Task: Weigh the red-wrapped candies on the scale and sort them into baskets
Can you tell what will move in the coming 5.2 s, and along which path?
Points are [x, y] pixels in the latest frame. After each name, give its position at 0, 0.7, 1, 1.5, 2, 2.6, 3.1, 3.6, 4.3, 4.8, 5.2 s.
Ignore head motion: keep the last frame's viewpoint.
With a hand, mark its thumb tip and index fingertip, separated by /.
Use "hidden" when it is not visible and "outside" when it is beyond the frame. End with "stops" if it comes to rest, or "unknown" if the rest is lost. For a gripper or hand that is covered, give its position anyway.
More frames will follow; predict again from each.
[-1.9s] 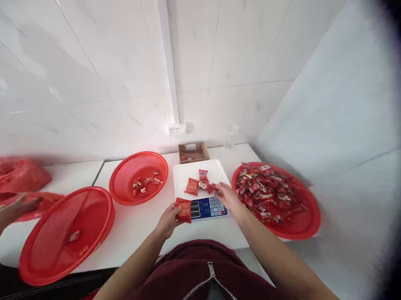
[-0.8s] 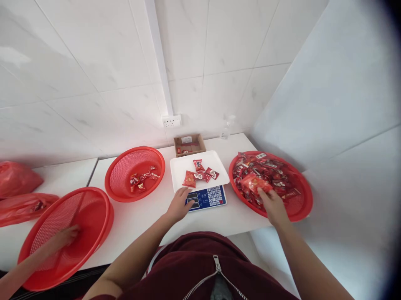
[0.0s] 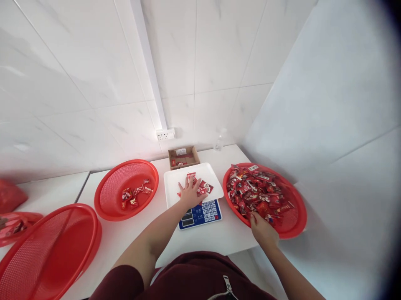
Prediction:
red plastic basket: [127, 190] [127, 190] [131, 202] [121, 248] [69, 248] stops
red plastic basket: [49, 256] [49, 256] [49, 256] [27, 258] [114, 187] [133, 187] stops
small orange square candy packet: [178, 196] [178, 196] [178, 196] [178, 196] [178, 196] [178, 196] [177, 189] [131, 191] stops
red and white wrapped candy: [185, 199] [185, 199] [185, 199] [185, 199] [185, 199] [185, 199] [182, 190] [154, 195] [154, 195] hidden hidden
bunch of red-wrapped candies: [202, 185] [202, 185] [202, 185] [202, 185] [202, 185] [202, 185] [202, 185] [202, 185] [193, 183] [143, 189] [143, 189]
left hand: [206, 195]/[201, 179] [161, 193]/[156, 185] [127, 222]/[128, 220] [98, 226]/[93, 223] [94, 220]/[109, 209] [175, 202]/[173, 189] [183, 193]/[183, 190] [191, 192]/[186, 178] [194, 185]/[191, 182] [154, 203]/[155, 197] [166, 207]/[164, 198]
right hand: [252, 216]/[250, 214] [253, 217]/[250, 215] [253, 217]/[250, 215] [252, 217]/[250, 215] [253, 216]/[250, 215] [252, 217]/[250, 215] [253, 217]/[250, 215] [252, 216]/[249, 216] [252, 217]/[249, 216] [251, 216]/[249, 211] [234, 201]/[238, 192]

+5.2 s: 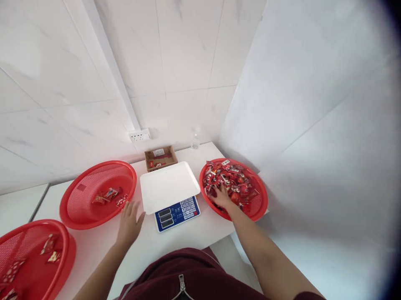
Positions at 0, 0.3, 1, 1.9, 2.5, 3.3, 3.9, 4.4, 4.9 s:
bunch of red and orange candies: hidden hidden hidden [229, 191] [184, 187] [167, 195] stops
left hand: [142, 212]/[140, 203] [159, 221]/[159, 211] [165, 220]/[167, 212] [165, 224]/[168, 216] [159, 231]/[162, 222] [161, 203]/[157, 191] [165, 212]/[164, 201] [162, 221]/[161, 211] [163, 223]/[163, 213]
right hand: [210, 196]/[214, 187] [231, 197]/[226, 191] [218, 207]/[220, 192] [230, 182]/[233, 183] [177, 186]/[179, 184] [200, 181]/[204, 180] [219, 188]/[222, 180] unknown

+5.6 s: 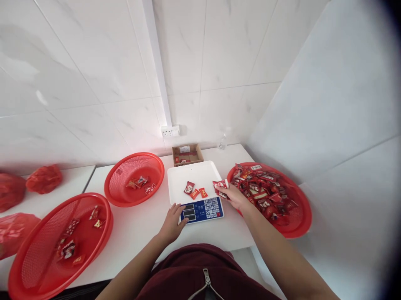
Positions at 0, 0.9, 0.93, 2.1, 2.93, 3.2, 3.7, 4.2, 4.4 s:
large red packet with cartoon print: hidden hidden hidden [197, 213] [178, 210] [159, 216] [160, 219] [151, 222] [152, 221]
bunch of red and white candies: [221, 187] [206, 186] stops
left hand: [186, 218]/[185, 207] [180, 219]/[180, 208] [179, 219]/[180, 209] [196, 211]/[197, 205] [170, 200]/[178, 202] [166, 203]/[171, 204] [166, 205]/[171, 207] [158, 209]/[163, 210] [161, 205]/[167, 208]
right hand: [215, 187]/[216, 185] [252, 191]/[257, 183] [256, 195]/[263, 187] [199, 211]/[198, 204] [241, 209]/[241, 201] [253, 204]/[252, 199] [200, 190]/[200, 182] [249, 209]/[250, 205] [249, 210]/[248, 210]

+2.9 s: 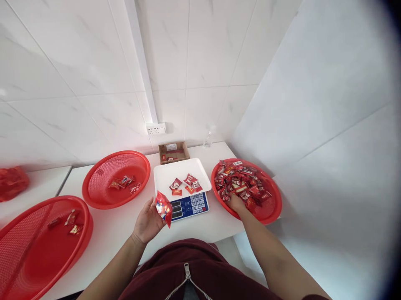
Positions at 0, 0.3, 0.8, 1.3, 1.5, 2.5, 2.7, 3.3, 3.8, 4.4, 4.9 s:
large red packet with cartoon print: [164, 208] [144, 215] [145, 219] [136, 222] [137, 221] [156, 224] [162, 226] [163, 221] [165, 218] [166, 217] [163, 220]
left hand: [155, 199]/[164, 200] [152, 202]/[157, 203] [151, 204]/[157, 205] [143, 209]/[148, 209] [147, 205]/[152, 207] [164, 210]/[169, 212] [168, 212]/[173, 213] [169, 208]/[173, 210] [170, 206]/[174, 207] [170, 205]/[173, 206] [166, 207]/[171, 209]
right hand: [224, 203]/[225, 196] [235, 198]/[234, 193] [186, 187]/[187, 180] [231, 202]/[232, 199] [231, 203]/[231, 203] [228, 204]/[227, 204] [235, 204]/[234, 198] [238, 201]/[235, 199] [235, 209]/[232, 198] [246, 198]/[244, 194] [212, 191]/[210, 187]

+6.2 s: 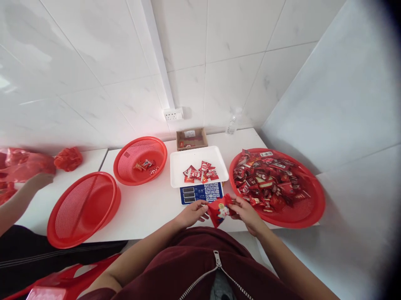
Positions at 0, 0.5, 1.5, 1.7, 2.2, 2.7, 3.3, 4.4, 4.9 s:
red plastic basket: [83, 210] [83, 210] [88, 188] [89, 183] [119, 161] [135, 161] [142, 165] stops
red plastic basket: [140, 161] [140, 161] [134, 203] [132, 218] [82, 225] stops
large red packet with cartoon print: [220, 210] [253, 200] [250, 202] stops
small orange square candy packet: [138, 167] [138, 167] [143, 193] [144, 199] hidden hidden [114, 220] stops
bunch of red-wrapped candies: [150, 167] [150, 167] [137, 208] [134, 218] hidden hidden [103, 211] stops
bunch of red and orange candies: [191, 174] [191, 174] [191, 174] [191, 174] [191, 174] [191, 174] [191, 174] [171, 158] [152, 169]
left hand: [208, 207]/[210, 206] [191, 203]/[192, 198] unknown
right hand: [228, 203]/[225, 197] [263, 196]/[263, 192] [260, 199]/[259, 194] stops

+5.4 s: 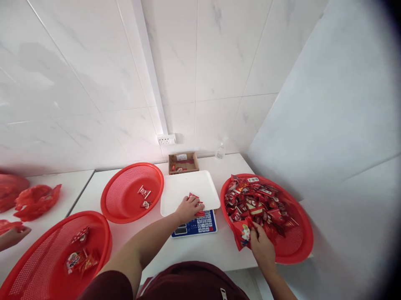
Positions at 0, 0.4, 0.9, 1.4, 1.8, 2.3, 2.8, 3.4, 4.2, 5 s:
large red packet with cartoon print: [243, 232] [243, 234] [243, 234] [243, 233] [243, 233] [243, 233] [218, 230] [188, 229] stops
bunch of red and white candies: [196, 205] [190, 206] [150, 192] [147, 199] stops
left hand: [200, 215]/[204, 207] [189, 205]/[194, 202] [158, 189]/[151, 181] [174, 218]/[183, 212] [154, 201]/[153, 193] [144, 210]/[143, 204] [211, 242]/[210, 221] [189, 224]/[191, 222] stops
right hand: [253, 228]/[251, 222] [253, 229]/[251, 223] [252, 230]/[251, 223] [252, 230]/[251, 223] [252, 230]/[251, 223] [251, 228]/[250, 222] [229, 222]/[226, 220] [238, 218]/[236, 207] [266, 215]/[267, 212] [253, 226]/[254, 217]

